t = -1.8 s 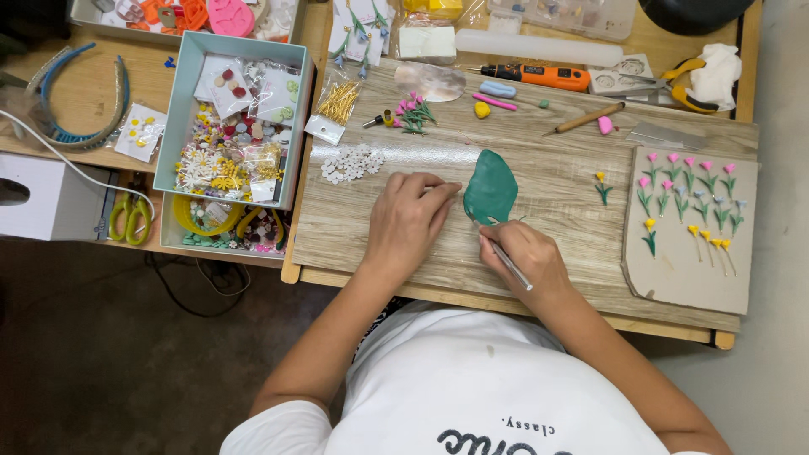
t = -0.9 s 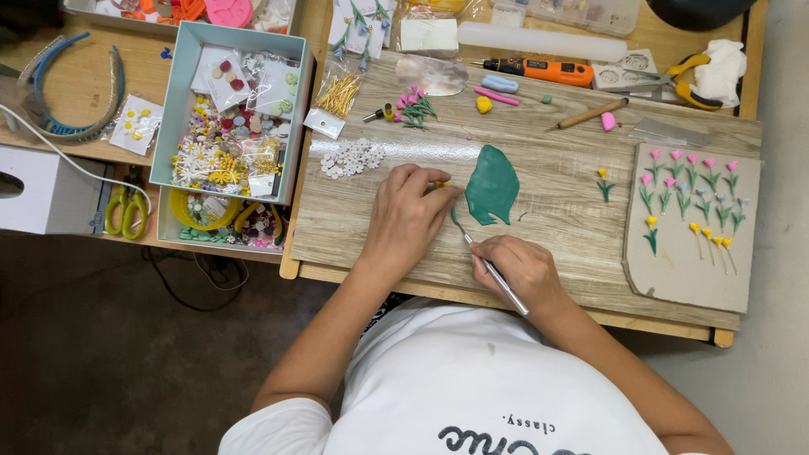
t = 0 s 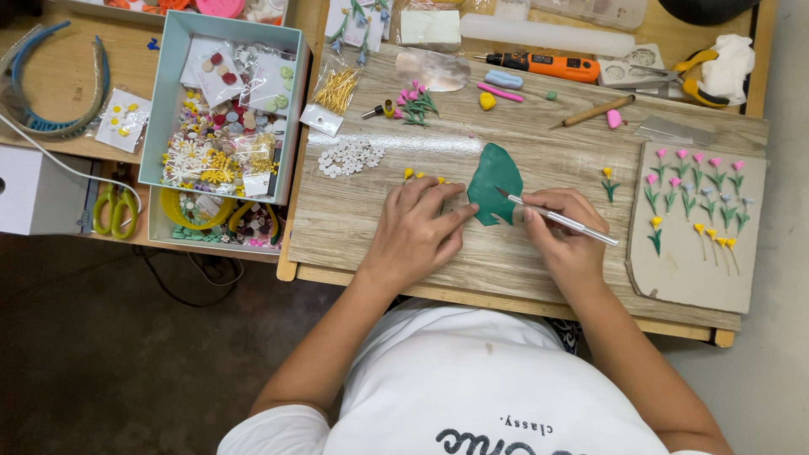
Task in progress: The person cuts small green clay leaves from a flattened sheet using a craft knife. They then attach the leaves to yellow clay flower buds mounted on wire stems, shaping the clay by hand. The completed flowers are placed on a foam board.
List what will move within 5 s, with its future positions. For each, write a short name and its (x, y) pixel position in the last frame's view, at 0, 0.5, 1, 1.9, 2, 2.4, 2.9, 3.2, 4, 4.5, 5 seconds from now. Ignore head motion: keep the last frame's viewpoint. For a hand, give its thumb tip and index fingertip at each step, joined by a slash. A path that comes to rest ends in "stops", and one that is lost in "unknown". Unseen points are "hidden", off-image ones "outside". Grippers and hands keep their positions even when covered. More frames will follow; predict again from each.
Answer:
silver craft knife: (556, 217) (558, 218) (557, 214) (587, 194) (583, 191) (573, 185) (569, 189) (565, 196) (564, 215) (589, 214) (629, 222)
left hand: (459, 224)/(471, 212) (462, 225)/(471, 202) (466, 233)/(481, 210) (471, 235)/(477, 198) (472, 237)/(477, 199) (472, 236)/(476, 200) (473, 236)/(476, 201) (472, 236)/(476, 202) (472, 236)/(475, 202) (487, 216)/(495, 194) (521, 180)/(518, 182)
right hand: (525, 207)/(528, 200) (528, 212)/(530, 204) (529, 208)/(529, 204) (571, 185)/(552, 186) (565, 183)/(548, 184) (556, 178)/(542, 179) (548, 181)/(534, 180) (546, 186)/(534, 186) (545, 206)/(535, 206) (571, 204)/(551, 208) (617, 207)/(592, 205)

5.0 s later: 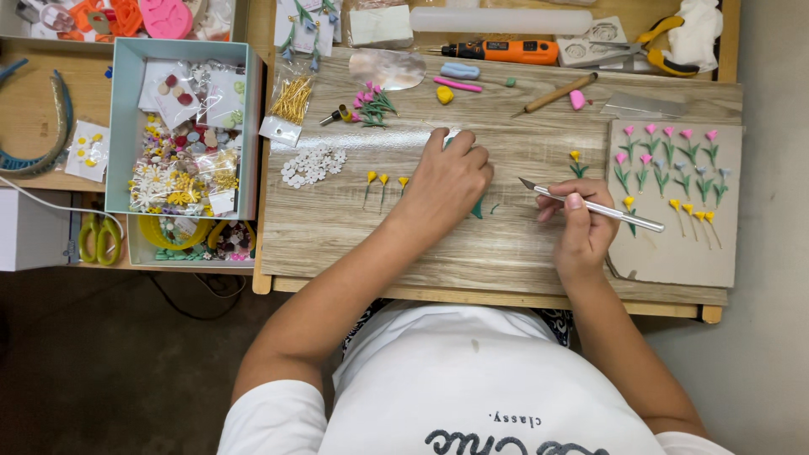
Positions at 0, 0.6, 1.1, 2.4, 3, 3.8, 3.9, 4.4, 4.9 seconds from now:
silver craft knife: (592, 206) (588, 207) (588, 206) (542, 197) (492, 200) (475, 205) (476, 208) (486, 226) (496, 214)
left hand: (484, 173)/(481, 176) (488, 164)/(489, 161) (488, 179)/(485, 178) (424, 206)/(425, 197) (417, 201)/(418, 196) stops
right hand: (577, 192)/(555, 192) (574, 194)/(552, 193) (575, 194)/(555, 192) (521, 187)/(511, 181) (464, 201)/(459, 193) (450, 203)/(449, 196) (451, 205)/(450, 199) (459, 219)/(456, 215) (472, 213)/(464, 206)

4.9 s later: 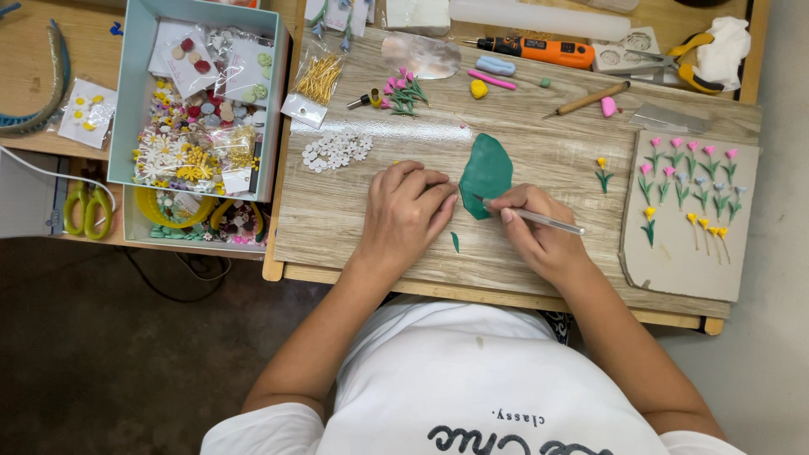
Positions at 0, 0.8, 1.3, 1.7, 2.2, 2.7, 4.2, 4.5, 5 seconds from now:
silver craft knife: (530, 215) (514, 204) (511, 209) (513, 213) (516, 222) (517, 224) (523, 227) stops
right hand: (505, 211)/(496, 203) (494, 200)/(487, 193) (487, 203)/(486, 200) (488, 207)/(488, 200) (486, 214)/(487, 210) (488, 216)/(486, 215) (496, 221)/(491, 215) stops

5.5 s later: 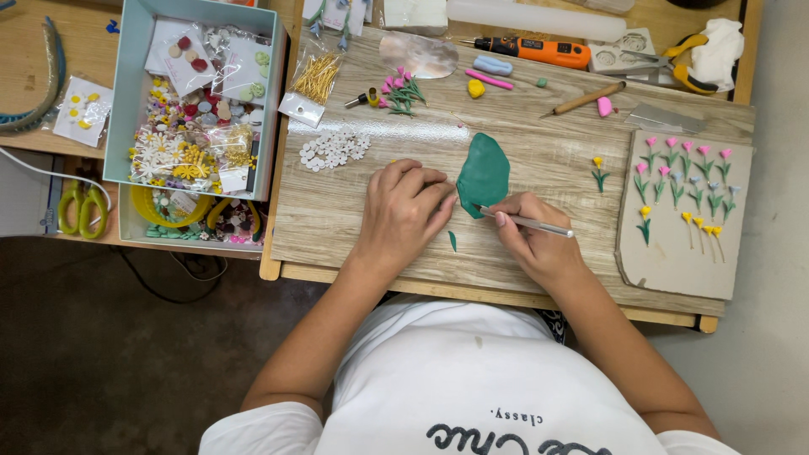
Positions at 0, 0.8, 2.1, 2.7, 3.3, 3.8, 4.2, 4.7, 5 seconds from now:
silver craft knife: (525, 221) (525, 240) (526, 225) (523, 230) (525, 247) (527, 251) (531, 247) stops
right hand: (499, 214)/(495, 208) (498, 227)/(495, 226) (502, 217)/(496, 212) (497, 220)/(496, 219) (501, 234)/(501, 237) (505, 235)/(503, 241) (511, 236)/(506, 234) stops

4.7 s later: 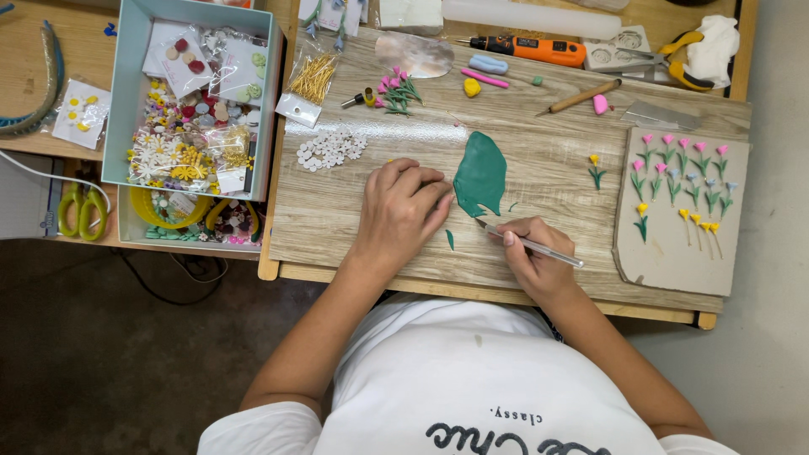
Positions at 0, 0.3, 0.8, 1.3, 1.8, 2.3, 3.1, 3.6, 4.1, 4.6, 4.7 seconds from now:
left hand: (449, 195)/(448, 190) (449, 196)/(448, 190) (461, 215)/(460, 205) (468, 232)/(471, 222) (469, 233)/(472, 222) (464, 229)/(462, 221) stops

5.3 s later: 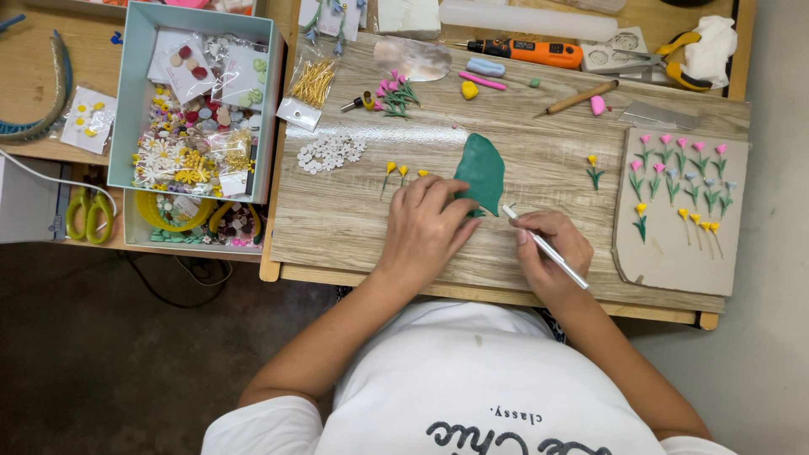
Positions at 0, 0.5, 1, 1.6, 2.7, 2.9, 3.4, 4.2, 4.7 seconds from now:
silver craft knife: (542, 245) (569, 211) (560, 192) stops
small green clay leaf: hidden hidden hidden (453, 240) (497, 236) (510, 227) (513, 224) (508, 226) (514, 223)
small green clay leaf: (477, 214) (475, 212) (477, 212) (470, 209) (440, 206) stops
left hand: (475, 217)/(472, 208) (478, 218)/(471, 211) (477, 215)/(473, 212) (469, 191)/(467, 189) (495, 223)/(500, 221) (497, 226)/(502, 216) (508, 229)/(510, 214) (503, 225)/(505, 217) (511, 227)/(513, 213)
right hand: (521, 228)/(522, 225) (554, 222)/(552, 195) (534, 226)/(543, 207) (534, 226)/(540, 206) (500, 237)/(505, 232) (513, 229)/(519, 220) (513, 221)/(516, 215) (508, 231)/(515, 219) (517, 225)/(519, 214)

